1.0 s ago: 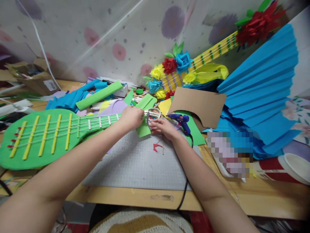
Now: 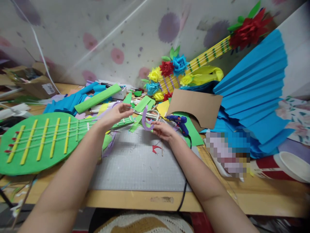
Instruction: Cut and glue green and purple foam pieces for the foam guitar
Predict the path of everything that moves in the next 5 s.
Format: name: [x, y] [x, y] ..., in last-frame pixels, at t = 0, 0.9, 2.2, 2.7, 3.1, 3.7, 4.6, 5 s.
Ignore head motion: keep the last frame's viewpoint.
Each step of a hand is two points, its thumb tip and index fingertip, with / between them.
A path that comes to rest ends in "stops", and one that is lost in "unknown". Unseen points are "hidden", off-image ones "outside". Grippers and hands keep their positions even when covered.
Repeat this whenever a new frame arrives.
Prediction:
left hand: [135, 111]/[133, 107] [146, 133]/[141, 118] [147, 136]/[141, 118] [127, 125]/[128, 114] [136, 116]/[134, 112] [139, 126]/[137, 108] [147, 127]/[145, 129] [143, 130]/[144, 132]
right hand: [149, 127]/[151, 124] [147, 129]/[150, 125] [147, 126]/[150, 125] [151, 124]/[147, 123] [154, 124]/[149, 120] [158, 118]/[156, 112] [148, 124]/[150, 127] [145, 128]/[145, 130]

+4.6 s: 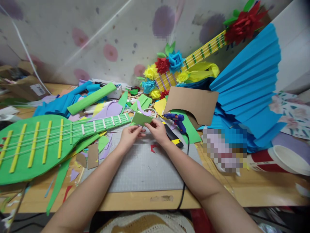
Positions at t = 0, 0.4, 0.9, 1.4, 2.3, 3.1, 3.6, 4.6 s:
green and purple foam piece: [142, 118] [140, 121] [139, 122] [139, 121] [140, 121] [137, 119] [137, 123] [139, 129]
left hand: [144, 127]/[143, 129] [141, 130]/[142, 132] [140, 131]/[142, 131] [139, 131]/[142, 131] [140, 129]/[140, 129] [139, 126]/[138, 127] [138, 132]/[130, 117] [135, 140]/[129, 113]
right hand: [145, 124]/[147, 127] [143, 128]/[143, 130] [143, 129]/[143, 131] [143, 129]/[143, 131] [143, 129]/[143, 130] [144, 128]/[142, 126] [149, 127]/[143, 123] [142, 137]/[143, 114]

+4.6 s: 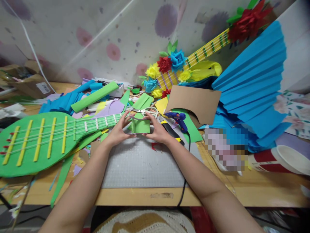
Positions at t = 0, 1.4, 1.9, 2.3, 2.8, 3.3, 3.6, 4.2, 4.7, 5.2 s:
left hand: [137, 137]/[130, 110] [136, 136]/[133, 114] [137, 135]/[132, 115] [137, 134]/[132, 115] [137, 135]/[134, 115] [140, 136]/[136, 116] [139, 136]/[136, 116] [137, 137]/[135, 115] [131, 126]/[130, 116] [137, 125]/[135, 120]
right hand: [143, 135]/[145, 112] [144, 136]/[143, 114] [143, 136]/[143, 112] [143, 136]/[144, 111] [141, 140]/[144, 112] [138, 137]/[139, 113] stops

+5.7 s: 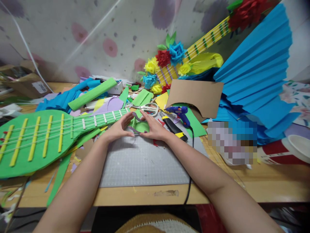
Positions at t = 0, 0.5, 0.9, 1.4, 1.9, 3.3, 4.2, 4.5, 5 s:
green and purple foam piece: [139, 125] [139, 125] [138, 120] [132, 117] [133, 118] [140, 122] stops
blue hot glue gun: [179, 111] [179, 111] [179, 111] [179, 111] [179, 111] [153, 109] stops
left hand: [134, 133]/[135, 112] [138, 133]/[135, 113] [137, 129]/[132, 113] [136, 122]/[128, 108] [139, 126]/[129, 107] [134, 124]/[130, 115] stops
right hand: [141, 135]/[139, 110] [140, 135]/[139, 110] [143, 126]/[144, 105] [164, 117]/[165, 118] [179, 121]/[189, 120] [150, 115]/[151, 118] [149, 115]/[155, 120] [149, 115]/[155, 119] [149, 115]/[154, 117]

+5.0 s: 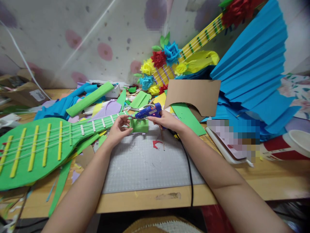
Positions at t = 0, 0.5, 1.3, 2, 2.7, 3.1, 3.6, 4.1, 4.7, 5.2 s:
blue hot glue gun: [150, 112] [151, 112] [188, 105] [182, 116] stops
left hand: [133, 130]/[128, 118] [133, 129]/[129, 118] [132, 121]/[128, 116] [137, 136]/[131, 111] [138, 134]/[131, 110] [139, 133]/[132, 110] [139, 133]/[132, 110] [139, 133]/[131, 110] [137, 131]/[130, 109] [136, 129]/[127, 109]
right hand: [147, 118]/[152, 119] [147, 118]/[152, 119] [181, 108]/[182, 111] [175, 112]/[179, 102] [138, 120]/[137, 115] [138, 120]/[137, 115] [136, 119]/[136, 116] [136, 118]/[136, 115] [139, 118]/[136, 116] [140, 116]/[139, 114]

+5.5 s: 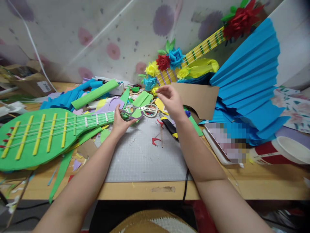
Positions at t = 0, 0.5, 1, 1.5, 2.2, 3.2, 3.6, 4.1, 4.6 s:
green and purple foam piece: [132, 114] [135, 116] [137, 116] [138, 116] [141, 117] [143, 120] stops
blue hot glue gun: [186, 114] [186, 114] [185, 110] [184, 105] [164, 116] [166, 121] stops
left hand: [136, 120]/[121, 104] [138, 126]/[126, 105] [139, 122]/[127, 105] [142, 123]/[132, 104] [141, 123]/[140, 105] [141, 125]/[144, 107] stops
right hand: [157, 95]/[158, 92] [197, 109]/[197, 104] unknown

